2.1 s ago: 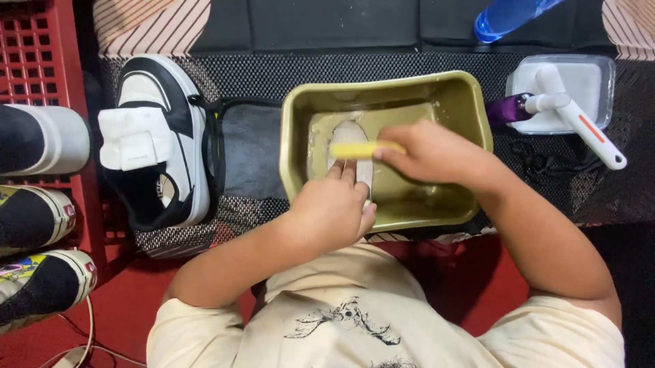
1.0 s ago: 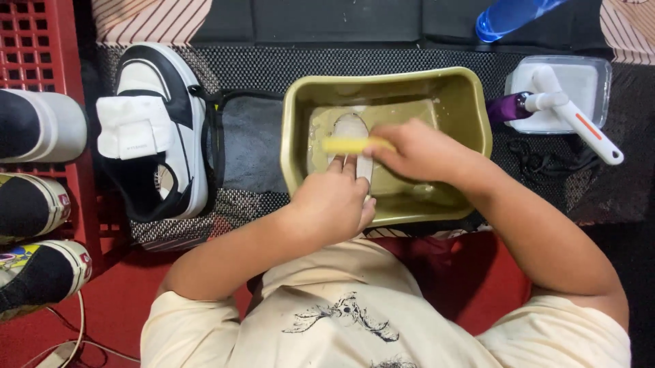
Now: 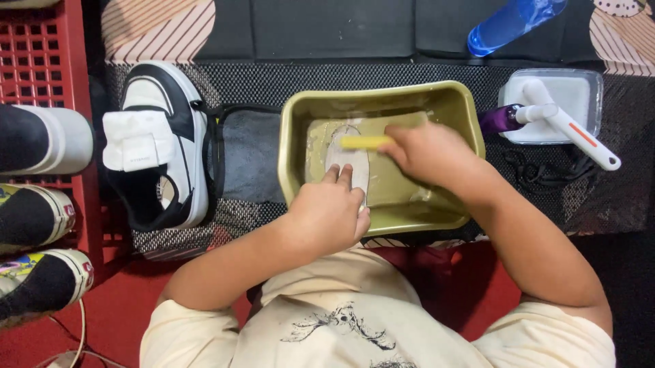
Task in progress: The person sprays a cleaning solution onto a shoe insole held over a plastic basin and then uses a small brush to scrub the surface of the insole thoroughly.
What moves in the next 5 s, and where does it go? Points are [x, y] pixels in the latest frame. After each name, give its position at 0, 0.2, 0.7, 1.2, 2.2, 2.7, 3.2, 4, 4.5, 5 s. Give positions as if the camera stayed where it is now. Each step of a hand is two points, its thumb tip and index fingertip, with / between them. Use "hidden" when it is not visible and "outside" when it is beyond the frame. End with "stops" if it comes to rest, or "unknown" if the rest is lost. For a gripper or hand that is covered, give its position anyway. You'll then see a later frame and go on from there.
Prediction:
small yellow brush: [380, 142] [378, 164] [377, 127] [372, 145] [362, 151] [364, 140] [360, 151] [382, 147] [375, 158] [364, 165]
right hand: [386, 142]/[395, 136] [389, 156]/[393, 148] [387, 131]/[400, 123] [381, 146]/[385, 134] [373, 158]/[378, 149] [372, 150]/[375, 144] [372, 155]/[376, 150] [394, 145]/[407, 140] [390, 150]/[398, 142] [381, 159]/[391, 149]

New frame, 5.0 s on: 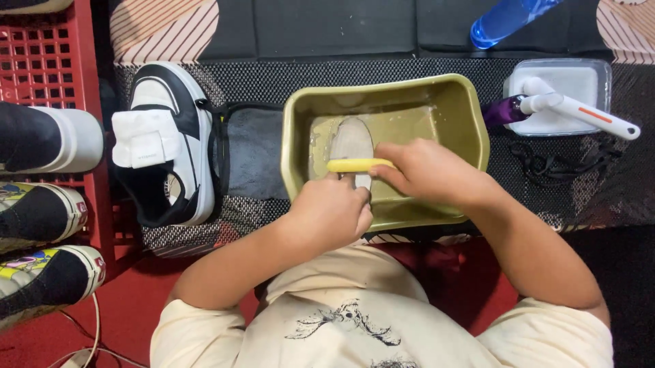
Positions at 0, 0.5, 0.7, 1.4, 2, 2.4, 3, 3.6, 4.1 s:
small yellow brush: [367, 165] [370, 157] [379, 127] [386, 122] [377, 141] [386, 123] [386, 121] [393, 151] [409, 159]
left hand: [366, 205]/[357, 195] [365, 207]/[356, 200] [367, 208]/[357, 201] [367, 206]/[359, 200] [367, 205]/[357, 199] [368, 206]/[359, 199] [365, 203]/[358, 196] [369, 206]/[361, 204] [370, 230]/[362, 210]
right hand: [384, 158]/[394, 149] [378, 161]/[383, 153] [379, 146]/[389, 138] [390, 141]/[399, 134] [382, 154]/[390, 145] [393, 129]/[405, 125] [387, 135]/[402, 128] [401, 155]/[414, 147] [424, 168]/[421, 164]

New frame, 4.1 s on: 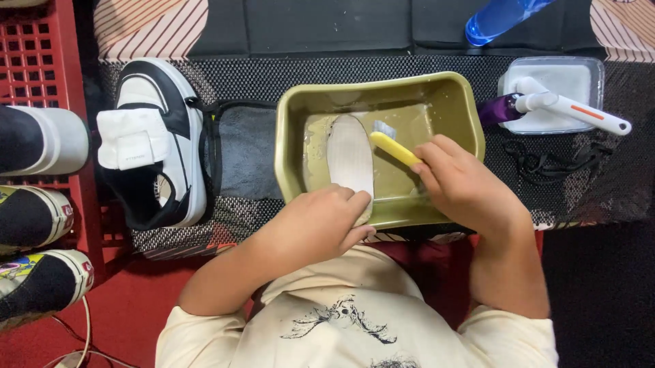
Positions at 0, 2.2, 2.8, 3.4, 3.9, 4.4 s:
small yellow brush: [403, 154] [519, 142] stops
blue spray bottle: [506, 15] [579, 200] [465, 211] [546, 185] [539, 15] [490, 29]
left hand: [365, 226]/[356, 206] [360, 216]/[349, 210] stops
right hand: [418, 163]/[415, 159] [567, 198]/[547, 154] [445, 220]/[427, 191] [515, 204]/[524, 127] outside/[573, 9] [617, 55]/[609, 44]

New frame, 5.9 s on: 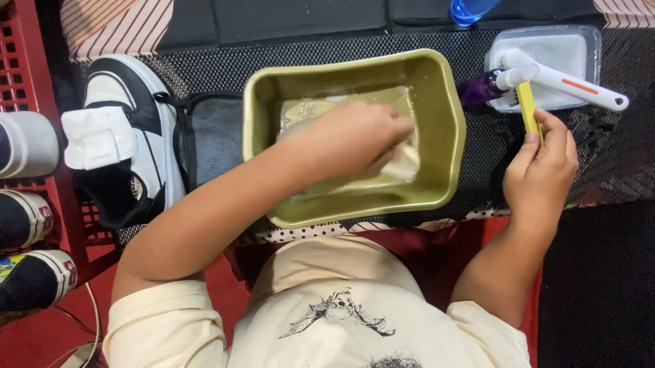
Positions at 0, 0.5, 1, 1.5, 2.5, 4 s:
white shoe insole: [353, 153] [343, 137] [333, 123] [331, 120] [330, 123] [327, 126]
small yellow brush: [529, 112] [538, 110] [536, 115] [545, 166] [342, 136] [364, 177]
left hand: [385, 152]/[389, 140] [350, 91]/[357, 64] [327, 85]/[338, 56] [331, 94]/[337, 60] [339, 74]/[339, 66] [337, 77]/[340, 67]
right hand: [535, 142]/[540, 114] [541, 138]/[546, 110] [543, 139]/[544, 110] [559, 176]/[556, 156] [366, 134]/[366, 130] [383, 157]/[391, 165]

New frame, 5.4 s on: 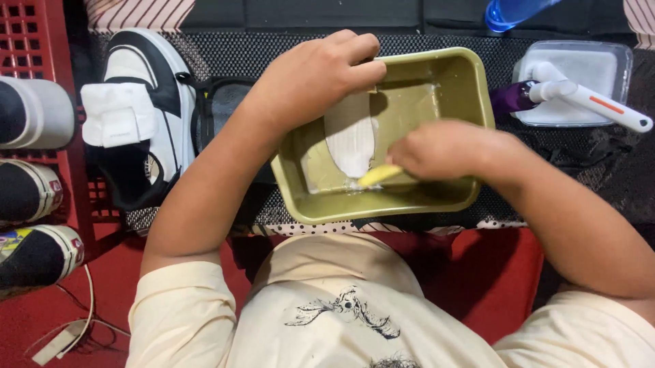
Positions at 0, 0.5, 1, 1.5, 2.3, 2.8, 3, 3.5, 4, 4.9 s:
small yellow brush: [390, 171] [389, 116] [364, 169] [369, 131] [391, 116] [370, 158] [380, 111] [370, 137] [383, 118] [361, 161]
left hand: [361, 82]/[367, 72] [360, 84]/[367, 74] [360, 82]/[367, 70] [360, 86]/[368, 73] [362, 83]/[367, 68] [380, 80]/[371, 67] [379, 85]/[371, 72] [366, 83]/[371, 68] stops
right hand: [397, 155]/[408, 164] [395, 121]/[405, 124] [370, 155]/[377, 163] [378, 134]/[392, 148] [398, 117]/[411, 126] [378, 152]/[386, 154] [386, 121]/[400, 119] [383, 131]/[394, 143] [393, 129]/[398, 146] [372, 147]/[384, 159]

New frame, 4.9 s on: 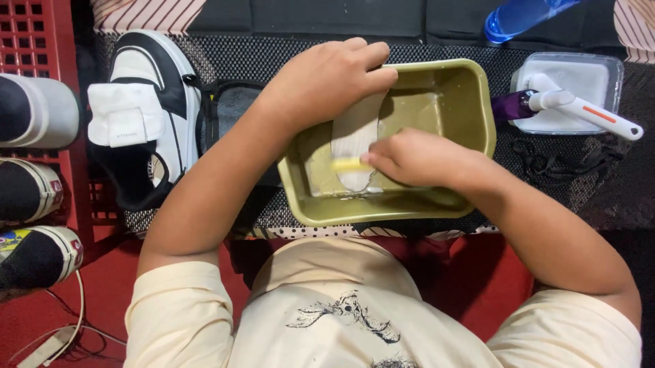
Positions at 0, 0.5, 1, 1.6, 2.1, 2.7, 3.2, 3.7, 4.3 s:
white shoe insole: [356, 133] [356, 132] [359, 134] [359, 130] [363, 126] [363, 118] [365, 111] [364, 121] [373, 121]
small yellow brush: [364, 164] [365, 143] [392, 132] [390, 139] [393, 116] [385, 124] [388, 130] [388, 176] [478, 163]
right hand: [376, 150]/[387, 162] [374, 140]/[390, 152] [397, 136]/[408, 146] [403, 134]/[421, 149] [401, 127]/[408, 136] [395, 128]/[409, 140] [400, 138]/[420, 157] [404, 159]/[421, 174] [499, 165]/[474, 184]

